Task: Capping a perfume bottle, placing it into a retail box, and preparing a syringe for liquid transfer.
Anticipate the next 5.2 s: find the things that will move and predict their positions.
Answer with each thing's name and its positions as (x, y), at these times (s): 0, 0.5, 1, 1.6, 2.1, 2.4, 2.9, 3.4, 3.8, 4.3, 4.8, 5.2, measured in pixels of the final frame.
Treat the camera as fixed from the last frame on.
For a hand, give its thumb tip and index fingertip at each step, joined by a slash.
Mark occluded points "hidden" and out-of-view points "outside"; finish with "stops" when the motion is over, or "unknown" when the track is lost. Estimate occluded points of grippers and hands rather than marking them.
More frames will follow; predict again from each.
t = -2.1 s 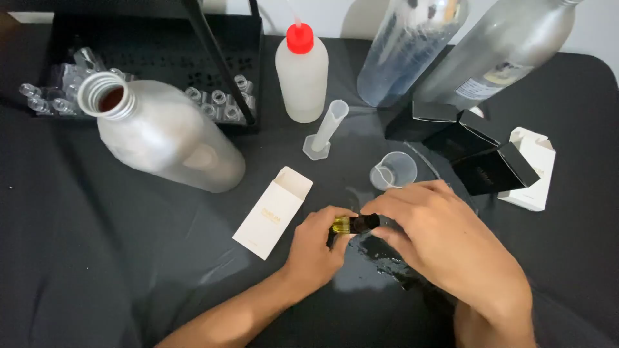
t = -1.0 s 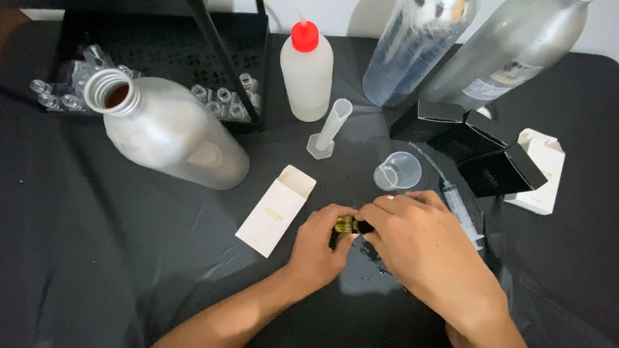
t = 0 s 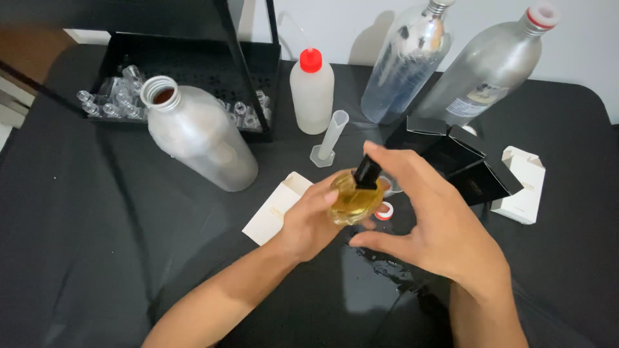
glass perfume bottle with black cap: (357, 195) (384, 189) (374, 185) (372, 190) (360, 179) (359, 179) (313, 148) (314, 149) (325, 155) (333, 163) (402, 146) (422, 151)
white perfume carton: (273, 210) (273, 210) (273, 210) (273, 210) (273, 210) (273, 210) (273, 210) (290, 224) (326, 190) (334, 183) (338, 157) (357, 179)
left hand: (338, 192)/(375, 177) (356, 168)/(392, 168) (355, 169)/(381, 174) (357, 179)/(376, 180) (339, 167)/(364, 166) (337, 164)/(364, 163) (284, 133)/(315, 131) (325, 150)/(338, 138) (330, 157)/(342, 147) (345, 164)/(348, 151) (359, 186)/(357, 139) (366, 194)/(376, 169)
right hand: (352, 242)/(363, 148) (372, 218)/(397, 145) (404, 161)/(387, 149) (389, 171)/(394, 169) (494, 158)/(521, 121) (512, 175)/(541, 147) (336, 213)/(338, 194) (303, 212)/(303, 190) (341, 190)/(339, 182) (341, 185)/(344, 162) (405, 165)/(419, 145) (434, 168)/(465, 142)

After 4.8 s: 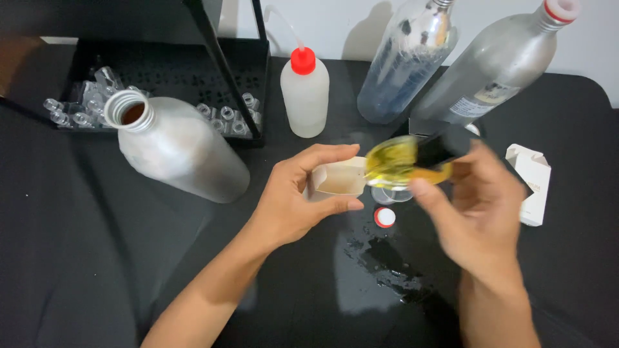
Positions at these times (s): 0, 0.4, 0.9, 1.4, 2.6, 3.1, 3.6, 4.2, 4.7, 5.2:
glass perfume bottle with black cap: (408, 160) (430, 164) (387, 184) (363, 220) (304, 299) (308, 295) (326, 271) (336, 216) stops
white perfume carton: (339, 181) (362, 200) (352, 202) (364, 206) (387, 275) (392, 271) (358, 258) (347, 220) (355, 216) (347, 215)
plastic graduated cylinder: (339, 138) (339, 138) (339, 138) (339, 138) (338, 143) (364, 135) (368, 138) stops
left hand: (361, 204)/(357, 151) (368, 208)/(378, 181) (369, 207)/(375, 187) (291, 247)/(345, 169) (335, 171)/(333, 155) (359, 159)/(359, 143) (341, 166)/(333, 180) (347, 231)/(345, 211) (356, 233)/(353, 193) (351, 228)/(348, 189)
right hand: (412, 181)/(427, 159) (444, 184)/(479, 156) (401, 204)/(422, 169) (368, 236)/(359, 221) (341, 295)/(325, 289) (343, 289)/(332, 286) (349, 272)/(331, 257) (343, 233)/(339, 212) (347, 232)/(355, 212) (344, 229)/(356, 215)

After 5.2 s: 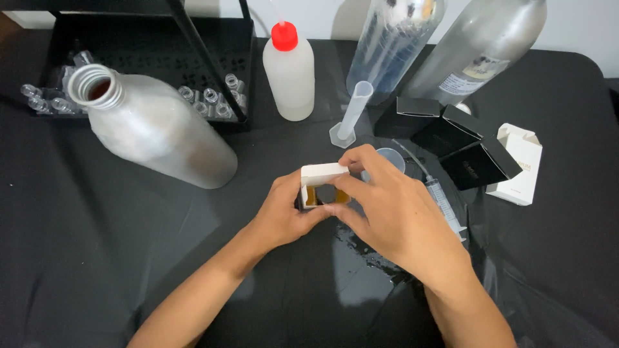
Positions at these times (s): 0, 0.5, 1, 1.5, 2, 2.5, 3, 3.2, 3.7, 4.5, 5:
white perfume carton: (324, 186) (324, 186) (325, 192) (326, 189) (327, 196) (328, 199) (324, 205) (325, 209) (323, 207) (320, 203) (319, 201)
left hand: (339, 206)/(335, 169) (334, 201)/(337, 177) (336, 211)/(330, 178) (347, 215)/(328, 183) (339, 211)/(307, 195) (342, 217)/(312, 203) (339, 214)/(310, 206) (337, 209)/(312, 198) stops
right hand: (330, 207)/(342, 193) (328, 205)/(334, 189) (326, 207)/(335, 190) (330, 203)/(339, 188) (334, 212)/(342, 197) (344, 207)/(345, 210) (330, 223)/(315, 212) (331, 225)/(318, 213) (326, 220)/(311, 207) (325, 212)/(334, 213) (325, 211)/(334, 212)

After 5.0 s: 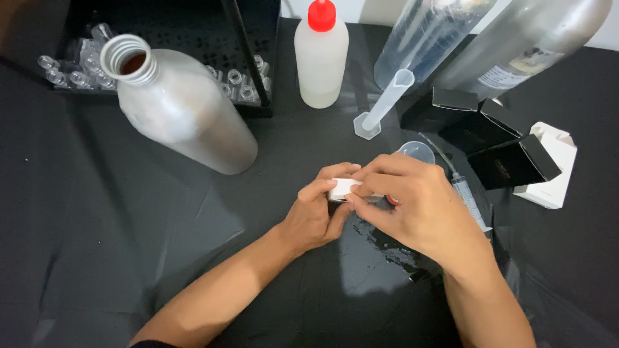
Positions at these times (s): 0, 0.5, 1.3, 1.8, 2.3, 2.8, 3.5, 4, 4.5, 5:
white perfume carton: (344, 189) (341, 192) (342, 196) (340, 194) (343, 195) (350, 197) (335, 185) (339, 155) (345, 164) (345, 164)
plastic syringe with tube: (468, 201) (468, 201) (468, 201) (468, 201) (468, 201) (468, 201) (468, 201) (476, 205) (491, 240) (446, 248)
left hand: (354, 204)/(336, 184) (368, 197)/(340, 179) (363, 200)/(339, 187) (367, 201)/(342, 187) (367, 207)/(329, 184) (370, 211)/(332, 193) (363, 198)/(321, 188) (373, 171)/(321, 149) (392, 201)/(331, 170) (433, 296)/(411, 282)
right hand: (351, 200)/(361, 202) (345, 195)/(358, 206) (354, 202)/(368, 214) (346, 195)/(364, 214) (361, 217)/(351, 210) (372, 233)/(356, 220) (368, 280)/(374, 229) (465, 230)/(479, 201) (470, 270)/(503, 259) (423, 266)/(437, 237)

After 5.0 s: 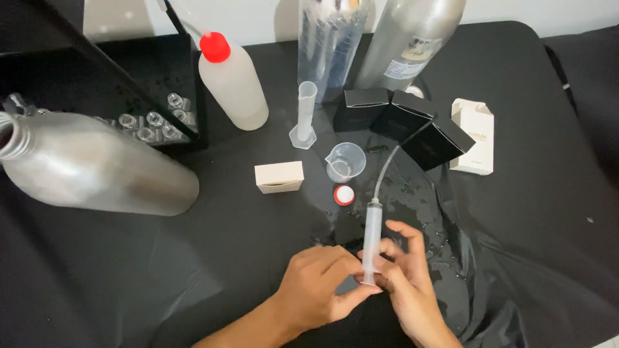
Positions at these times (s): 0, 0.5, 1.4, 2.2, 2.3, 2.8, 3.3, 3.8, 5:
plastic syringe with tube: (372, 237) (365, 226) (363, 223) (370, 222) (370, 222) (371, 223) (374, 222) (379, 219) (365, 211)
left hand: (381, 285)/(358, 277) (370, 268)/(361, 268) (371, 262)/(366, 266) (380, 276)/(370, 282) (383, 280)/(374, 285) (390, 293)/(382, 296) (396, 310)/(387, 316) (404, 315)/(388, 316) (377, 347)/(356, 246)
right hand: (377, 257)/(386, 225) (367, 225)/(355, 210) (368, 223)/(354, 211) (372, 219)/(357, 217) (372, 219)/(356, 215) (374, 220)/(357, 208) (377, 218)/(360, 202) (381, 217)/(363, 201) (378, 346)/(373, 235)

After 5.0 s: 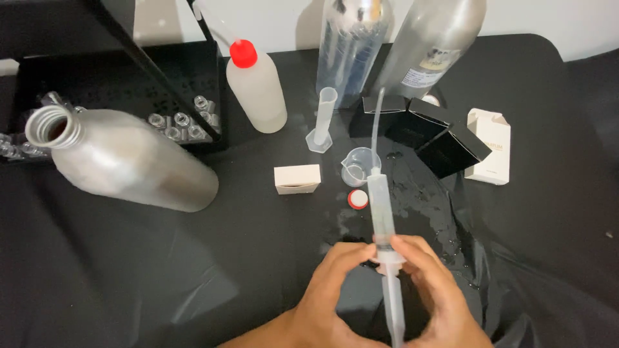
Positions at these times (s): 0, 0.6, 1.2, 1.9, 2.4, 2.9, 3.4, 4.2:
plastic syringe with tube: (383, 215) (420, 200) (445, 192) (462, 200) (474, 242) (413, 242) (406, 238) (402, 234)
left hand: outside/(371, 250) outside/(404, 253) (381, 285)/(376, 242) (392, 255)/(380, 227) (399, 262)/(393, 247) (416, 212)/(420, 211) (410, 211)/(412, 211) (405, 207)/(407, 211)
right hand: outside/(388, 240) (485, 276)/(453, 228) (613, 225)/(485, 199) (543, 197)/(506, 197) (543, 289)/(516, 264) (418, 287)/(439, 273) (404, 273)/(411, 274) (396, 276)/(408, 278)

